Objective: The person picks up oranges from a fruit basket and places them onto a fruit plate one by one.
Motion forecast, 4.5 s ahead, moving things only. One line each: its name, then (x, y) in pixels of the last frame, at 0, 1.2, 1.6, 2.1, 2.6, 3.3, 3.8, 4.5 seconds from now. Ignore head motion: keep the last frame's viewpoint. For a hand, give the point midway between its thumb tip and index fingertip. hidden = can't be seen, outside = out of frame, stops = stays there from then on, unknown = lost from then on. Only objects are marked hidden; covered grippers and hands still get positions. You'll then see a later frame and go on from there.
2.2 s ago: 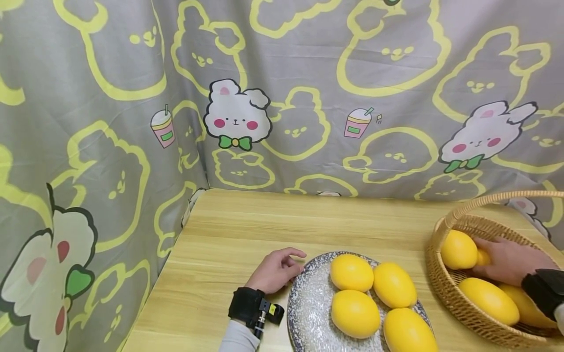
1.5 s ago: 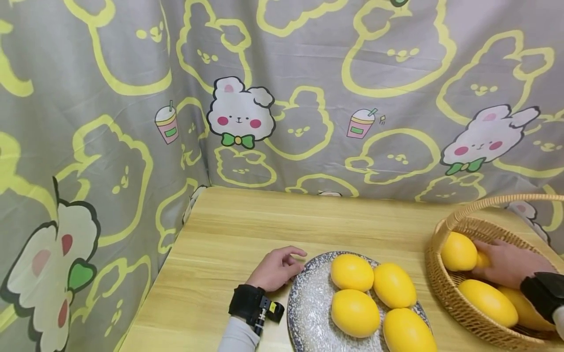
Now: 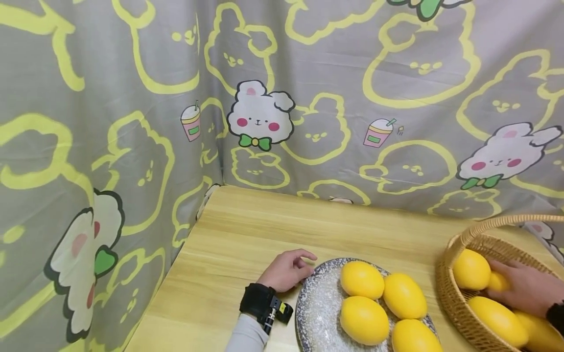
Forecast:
yellow orange: (502, 284) (507, 284) (499, 287) (487, 289) (466, 294) (441, 305) (417, 314) (402, 315)
right hand: (493, 278) (495, 279) (485, 284) (471, 289) (450, 296) (426, 309) (401, 319) (385, 322)

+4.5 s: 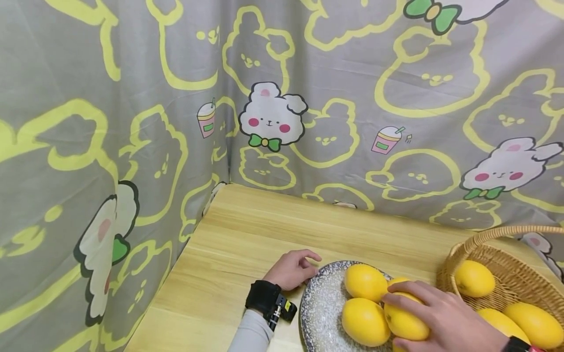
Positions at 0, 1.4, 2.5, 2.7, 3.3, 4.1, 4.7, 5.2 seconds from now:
yellow orange: (408, 317) (382, 328) (375, 332) (375, 332) (381, 328) stops
yellow orange: (366, 322) (341, 326) (334, 330) stops
right hand: (391, 322) (369, 338) (362, 343) (363, 344) (376, 332) (434, 327) (465, 316) (487, 319)

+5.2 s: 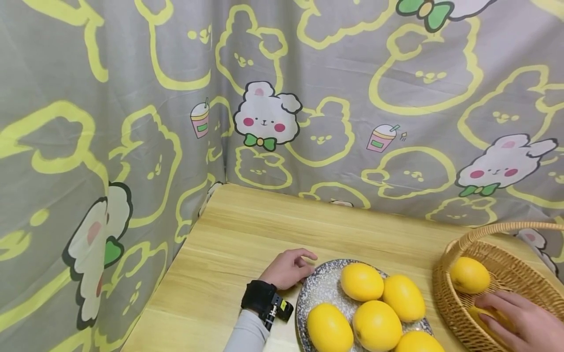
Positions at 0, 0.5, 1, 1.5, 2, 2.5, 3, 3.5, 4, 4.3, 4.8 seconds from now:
right hand: (482, 316) (484, 322) (479, 317) (474, 312) (472, 311) (471, 312) (470, 309) stops

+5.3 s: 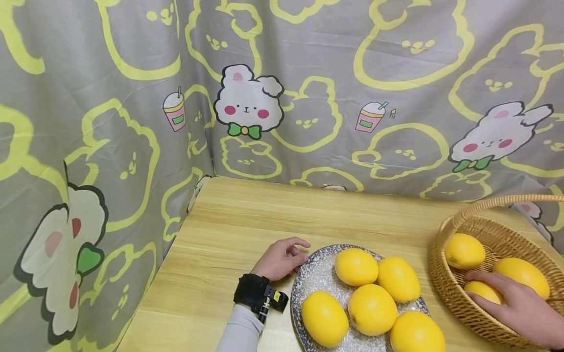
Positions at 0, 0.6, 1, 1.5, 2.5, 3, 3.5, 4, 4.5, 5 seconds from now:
yellow orange: (486, 298) (487, 298) (487, 297) (488, 298) (497, 298) (508, 289) (496, 279) (462, 271) (402, 275) (366, 276)
right hand: (468, 285) (469, 285) (469, 285) (470, 284) (484, 277) (492, 269) (481, 261) (447, 258) (391, 265) (355, 272)

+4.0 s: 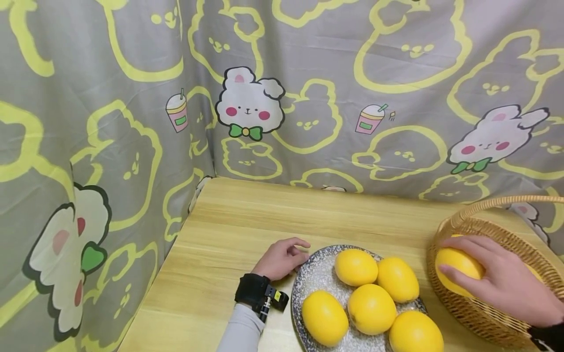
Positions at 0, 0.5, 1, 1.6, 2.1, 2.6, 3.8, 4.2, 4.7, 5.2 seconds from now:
yellow orange: (460, 271) (401, 274) (366, 276) (343, 273) (329, 276) stops
right hand: (445, 258) (390, 265) (355, 271) (328, 271) (317, 277) (318, 279) (377, 261) (422, 253) (456, 251) (474, 247)

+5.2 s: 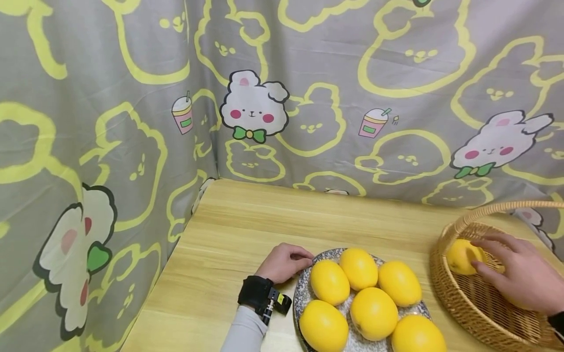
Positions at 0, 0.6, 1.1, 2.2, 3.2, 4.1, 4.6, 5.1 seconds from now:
yellow orange: (464, 257) (464, 257) (464, 257) (466, 257) (464, 262) (463, 271) (466, 275) (479, 271)
right hand: (478, 252) (480, 249) (480, 249) (468, 256) (461, 262) (457, 274) (459, 277) (470, 275)

